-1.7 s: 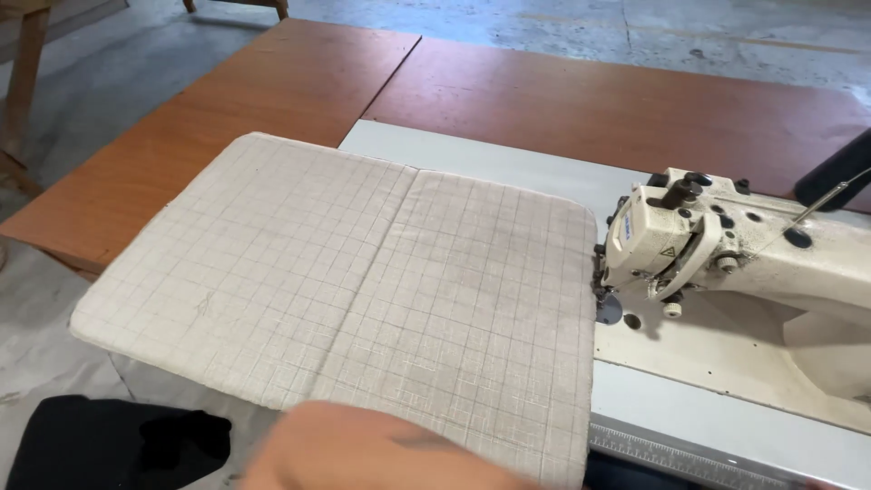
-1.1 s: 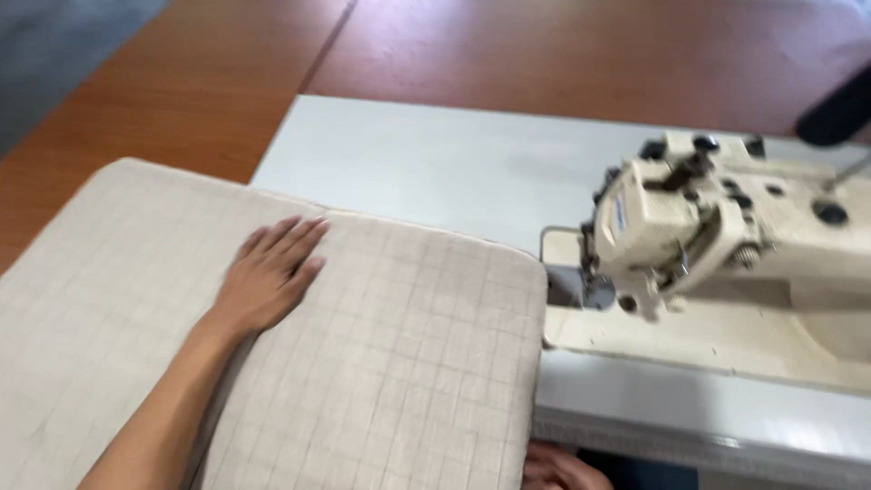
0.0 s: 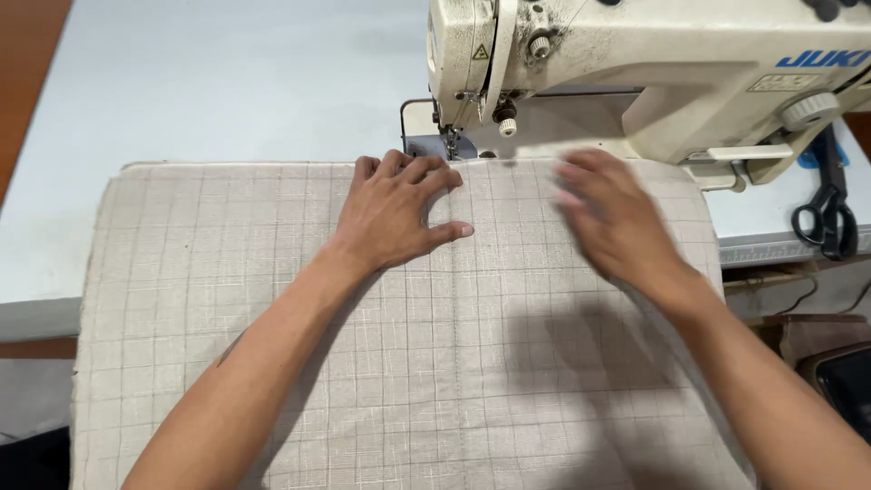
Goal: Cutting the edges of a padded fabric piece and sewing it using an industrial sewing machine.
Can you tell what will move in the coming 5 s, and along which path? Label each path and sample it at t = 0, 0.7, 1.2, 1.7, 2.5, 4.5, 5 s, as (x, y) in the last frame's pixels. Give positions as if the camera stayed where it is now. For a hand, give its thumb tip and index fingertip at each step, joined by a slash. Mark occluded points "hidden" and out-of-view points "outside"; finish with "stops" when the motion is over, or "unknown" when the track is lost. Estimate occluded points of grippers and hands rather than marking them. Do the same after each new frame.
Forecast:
beige checked padded fabric piece: (442, 354) (428, 254) (443, 252) (450, 226) (448, 238) (457, 306) (450, 302)
left hand: (469, 236)/(452, 188) (474, 218)/(447, 168) (476, 194)/(448, 145) (480, 197)/(447, 147) (473, 205)/(443, 156) (444, 119)/(438, 114) (467, 223)/(453, 168)
right hand: (560, 199)/(559, 170) (475, 151)/(485, 133) (500, 150)/(504, 143) (491, 140)/(485, 129) (515, 162)/(500, 134) (728, 177)/(725, 153) (496, 221)/(485, 162)

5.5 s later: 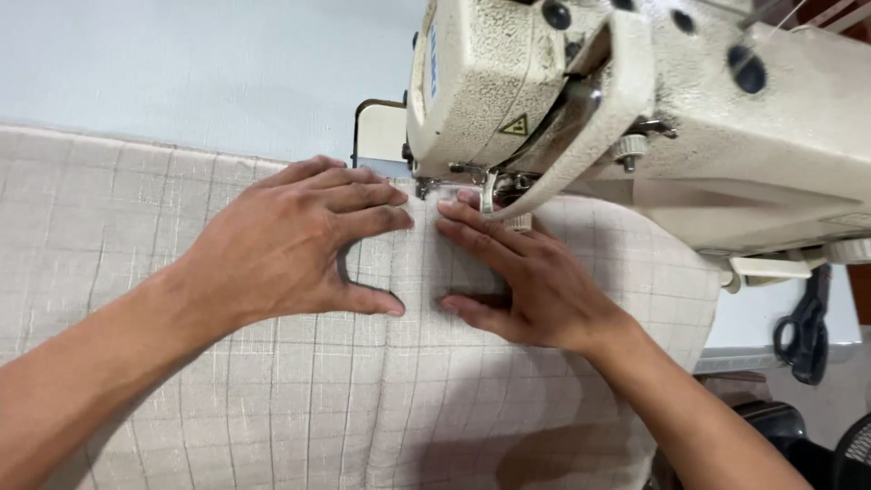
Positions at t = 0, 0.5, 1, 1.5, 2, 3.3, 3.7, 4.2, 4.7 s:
beige checked padded fabric piece: (381, 370) (394, 373) (389, 365) (389, 417) (391, 377) (380, 358) (378, 331) (389, 345) (384, 312)
left hand: (397, 325)/(400, 214) (411, 316)/(402, 210) (411, 280)/(406, 182) (432, 327)/(400, 211) (398, 342)/(388, 266) (389, 317)/(384, 245) (386, 287)/(384, 212) (387, 434)/(406, 351) (376, 438)/(385, 360)
right hand: (446, 309)/(443, 222) (460, 299)/(454, 214) (708, 312)/(746, 300) (529, 350)/(581, 280) (464, 351)/(449, 267) (579, 241)/(509, 267) (491, 319)/(467, 293) (474, 432)/(454, 338) (461, 420)/(439, 330)

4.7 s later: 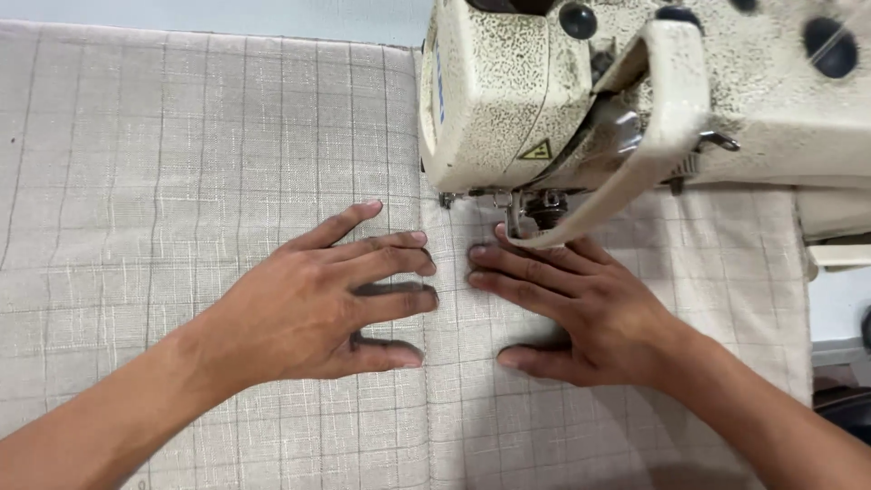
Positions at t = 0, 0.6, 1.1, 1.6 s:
beige checked padded fabric piece: (425, 279) (416, 268) (412, 286) (419, 254)
left hand: (420, 377)/(427, 309) (420, 353)/(419, 289) (415, 347)/(426, 276) (450, 426)/(443, 344)
right hand: (502, 371)/(477, 282) (501, 340)/(483, 264) (511, 335)/(503, 277) (510, 395)/(487, 313)

